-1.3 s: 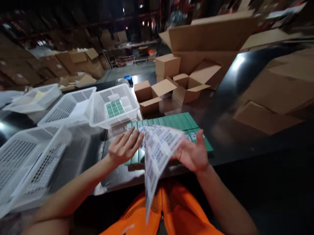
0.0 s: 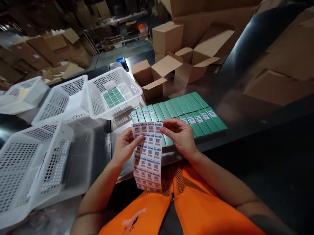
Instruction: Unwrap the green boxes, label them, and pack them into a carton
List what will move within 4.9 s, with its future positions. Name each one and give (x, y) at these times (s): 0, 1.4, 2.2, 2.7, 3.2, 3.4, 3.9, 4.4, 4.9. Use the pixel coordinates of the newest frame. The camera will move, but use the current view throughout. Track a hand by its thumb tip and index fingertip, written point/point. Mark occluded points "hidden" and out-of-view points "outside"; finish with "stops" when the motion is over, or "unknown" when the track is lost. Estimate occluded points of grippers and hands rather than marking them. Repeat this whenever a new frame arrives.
sheet of QR code labels: (148, 155) (140, 149) (141, 149) (140, 152) (132, 156) (128, 159) (128, 160) (132, 159) (128, 168)
small QR code sticker: (158, 138) (152, 116) (157, 108) (154, 109) stops
small QR code sticker: hidden hidden hidden hidden (155, 104) (163, 94) (164, 107) (158, 108) (159, 108)
left hand: (144, 136)/(142, 131) (138, 131)/(141, 128) (138, 130)/(138, 132) (137, 130)/(139, 134) (138, 130)/(140, 134) (138, 132)/(140, 134) (138, 131)/(139, 136) (132, 131)/(134, 128) (130, 126)/(135, 130)
right hand: (159, 129)/(162, 123) (151, 115)/(153, 115) (157, 110)/(158, 100) (144, 131)/(141, 128) (156, 103)/(159, 102) (162, 95)/(166, 93) (162, 106)/(161, 93) (155, 108)/(156, 97) (138, 130)/(134, 123)

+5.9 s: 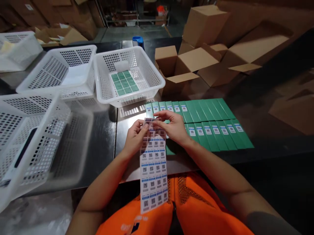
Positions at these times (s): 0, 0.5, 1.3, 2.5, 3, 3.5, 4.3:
sheet of QR code labels: (154, 166) (153, 163) (157, 167) (164, 165) (164, 158) (131, 157) hidden
small QR code sticker: (150, 123) (179, 108) (191, 108) stops
small QR code sticker: hidden hidden hidden (151, 125) (150, 132) (200, 106) (198, 108)
right hand: (151, 122)/(153, 117) (179, 109)/(182, 107) (190, 108)/(197, 97) (155, 125)/(151, 120) (157, 138)/(153, 141) (199, 106)/(201, 95) (198, 114)/(203, 102)

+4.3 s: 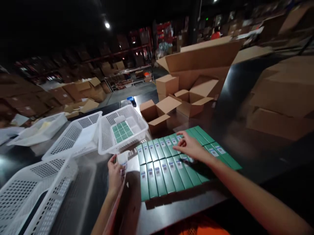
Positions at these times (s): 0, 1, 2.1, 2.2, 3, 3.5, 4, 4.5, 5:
sheet of QR code labels: hidden (184, 192) (193, 205) (192, 204) (190, 202) (193, 209) (192, 209) (190, 202) (193, 209)
small QR code sticker: hidden (188, 161) (185, 137) stops
small QR code sticker: hidden hidden (185, 167) (185, 168) (182, 164) (191, 136) stops
small QR code sticker: hidden hidden hidden hidden hidden hidden hidden (182, 163) (196, 132)
right hand: (174, 147)/(176, 135) (187, 164)/(182, 152) (184, 136)/(183, 125) (183, 137)/(184, 126) (183, 163)/(184, 162) (189, 134)/(188, 126) (189, 136)/(190, 126) (181, 158)/(182, 159) (195, 132)/(195, 124)

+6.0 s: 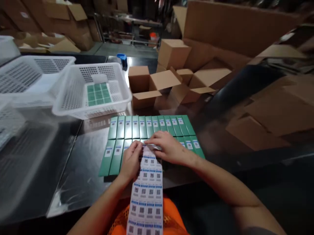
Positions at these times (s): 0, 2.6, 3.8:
sheet of QR code labels: (147, 193) (99, 89) (101, 93)
small QR code sticker: (144, 144) (195, 124) (195, 124)
left hand: (143, 143)/(143, 151) (82, 61)/(75, 57) (105, 122)/(113, 122)
right hand: (152, 150)/(143, 145) (198, 128)/(199, 127) (198, 129)/(191, 125)

